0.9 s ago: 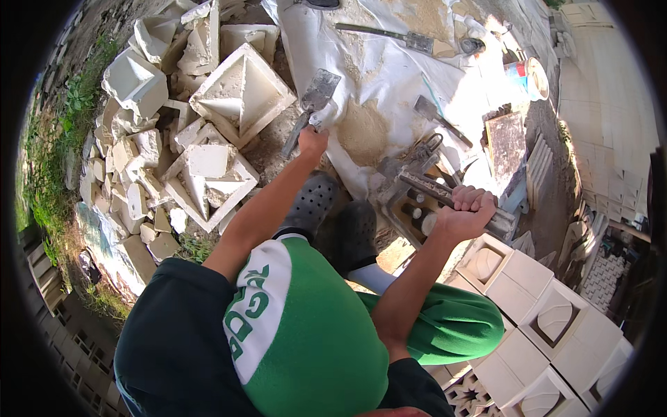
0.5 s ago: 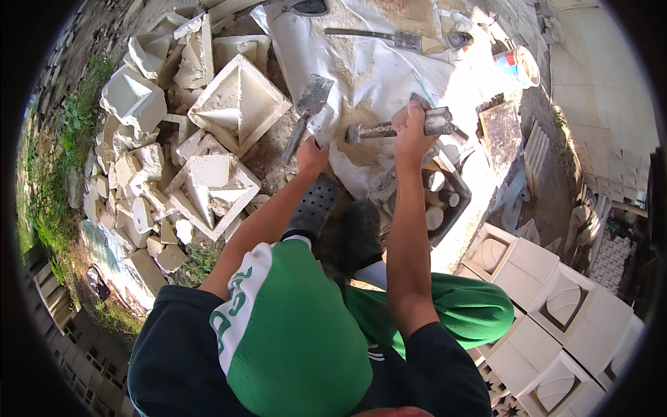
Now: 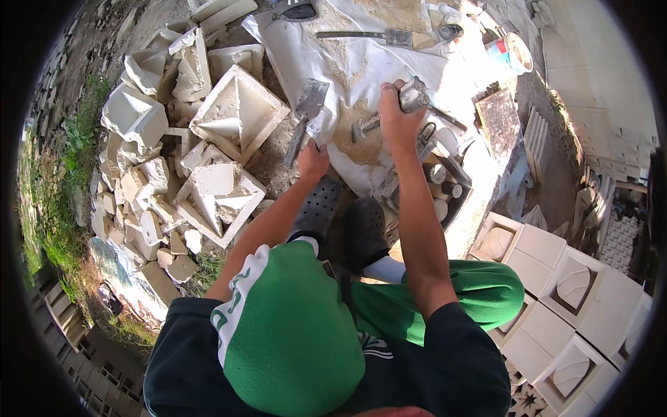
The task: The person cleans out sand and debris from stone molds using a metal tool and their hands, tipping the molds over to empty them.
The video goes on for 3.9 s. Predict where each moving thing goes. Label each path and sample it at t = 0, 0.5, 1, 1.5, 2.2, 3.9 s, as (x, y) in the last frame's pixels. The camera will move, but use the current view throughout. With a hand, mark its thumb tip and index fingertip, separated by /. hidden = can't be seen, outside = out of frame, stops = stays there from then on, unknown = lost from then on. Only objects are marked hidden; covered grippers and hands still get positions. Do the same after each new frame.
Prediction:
heavy metal tamping tool: (390, 111) (418, 106) (448, 129) (439, 172) (427, 163) (457, 187)
left hand: (327, 146)/(318, 149) (323, 144)/(315, 150) (323, 144)/(315, 149) (326, 144)/(316, 148) (327, 138)/(316, 138) (379, 162)/(387, 153)
right hand: (390, 90)/(395, 96) (404, 81)/(411, 101) (440, 99)/(446, 121) (452, 152)/(452, 169) (429, 143)/(432, 148) (475, 173)/(469, 190)

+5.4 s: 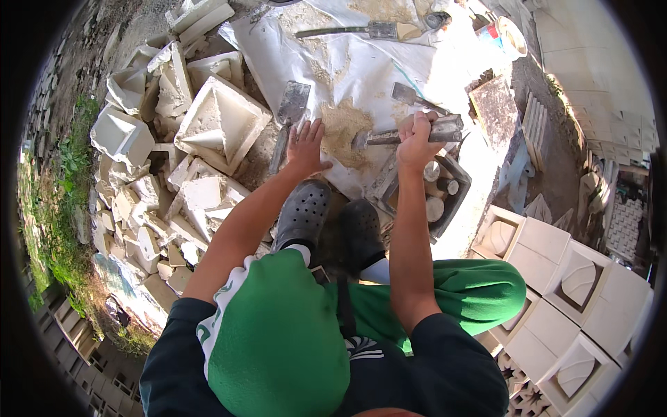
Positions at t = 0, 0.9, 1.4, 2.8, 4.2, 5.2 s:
heavy metal tamping tool: (411, 133) (394, 116) (363, 95) (359, 100) (372, 89) (394, 102)
left hand: (330, 166)/(323, 125) (330, 161)/(327, 123) (322, 150)/(300, 128) (309, 148)/(309, 149) (312, 144)/(311, 149) (221, 119)/(213, 114)
right hand: (426, 115)/(429, 118) (398, 93)/(402, 102) (361, 75)/(369, 87) (351, 86)/(359, 101) (355, 75)/(363, 91) (383, 84)/(387, 101)

